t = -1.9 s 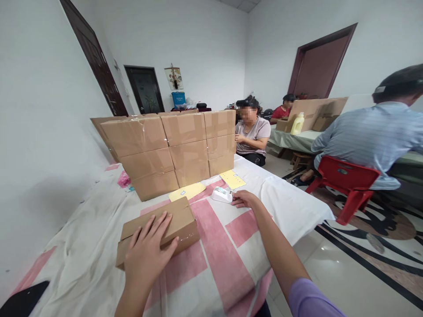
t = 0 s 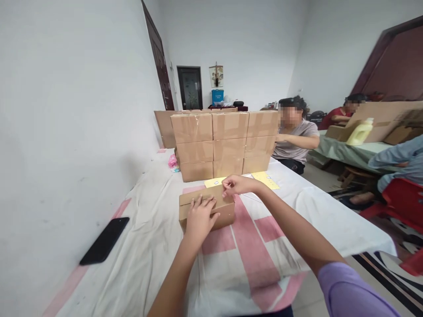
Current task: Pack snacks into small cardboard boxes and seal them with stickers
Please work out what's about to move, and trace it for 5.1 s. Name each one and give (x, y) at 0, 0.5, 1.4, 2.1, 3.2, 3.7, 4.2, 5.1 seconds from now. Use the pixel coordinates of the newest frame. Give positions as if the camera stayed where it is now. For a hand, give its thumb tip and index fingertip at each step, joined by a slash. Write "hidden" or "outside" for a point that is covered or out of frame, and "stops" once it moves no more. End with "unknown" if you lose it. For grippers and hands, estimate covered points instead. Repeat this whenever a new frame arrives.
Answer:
small clear sealing sticker: (223, 190) (214, 191) (204, 194) (205, 196) (205, 193) (206, 193) (207, 193) (209, 197)
right hand: (225, 196)/(233, 189) (221, 198)/(221, 193) (211, 202)/(212, 193) (211, 206)/(212, 197) (206, 194)/(204, 192) (206, 194)/(202, 189) (207, 193)/(205, 187) (206, 191)/(211, 191)

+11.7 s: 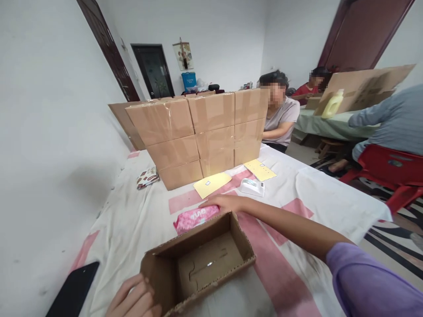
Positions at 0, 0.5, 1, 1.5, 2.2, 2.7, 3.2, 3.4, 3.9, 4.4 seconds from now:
small brown cardboard box: hidden (206, 261) (206, 270) (209, 274) (203, 281) (208, 262) (207, 260) (215, 270) (217, 270) (217, 266)
pink and light blue snack packet: (196, 218) (193, 213) (195, 206) (209, 212) (184, 254) (206, 273) (215, 273) (219, 273) (219, 273) hidden
right hand: (211, 216)/(204, 207) (200, 218)/(194, 206) (201, 201)/(198, 189) (217, 215)/(197, 187) (212, 262)/(176, 243) (217, 266)/(191, 269) unknown

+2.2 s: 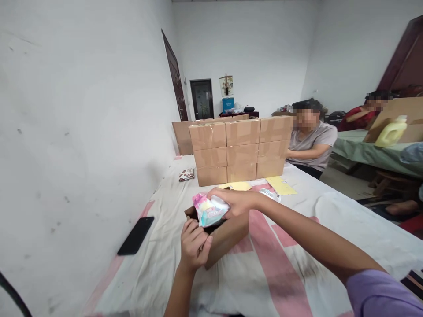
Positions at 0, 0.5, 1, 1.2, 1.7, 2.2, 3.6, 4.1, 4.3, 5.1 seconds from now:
small brown cardboard box: (218, 233) (223, 223) (222, 222) (227, 230) stops
pink and light blue snack packet: (211, 210) (220, 238) (226, 231) (229, 228) (229, 228) hidden hidden hidden hidden hidden
left hand: (209, 235)/(209, 245) (218, 253)/(217, 259) (214, 250)/(216, 257) (204, 243)/(206, 253) (207, 234)/(214, 237) (204, 227)/(203, 217) (234, 242)/(230, 223) stops
right hand: (226, 218)/(208, 201) (228, 234)/(211, 231) unknown

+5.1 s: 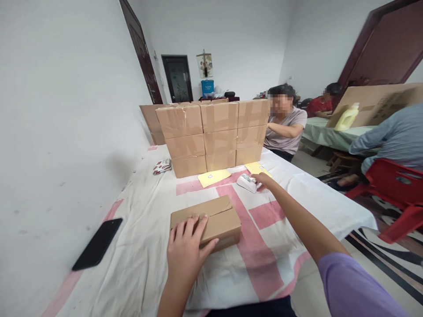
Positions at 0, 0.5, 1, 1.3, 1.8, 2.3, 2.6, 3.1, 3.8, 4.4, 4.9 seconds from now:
right hand: (248, 177)/(253, 180) (248, 177)/(252, 178) (253, 176)/(254, 177) (255, 177)/(256, 178) (256, 179)/(259, 181) (257, 180)/(261, 181) (256, 182)/(261, 183) (255, 182)/(264, 185) stops

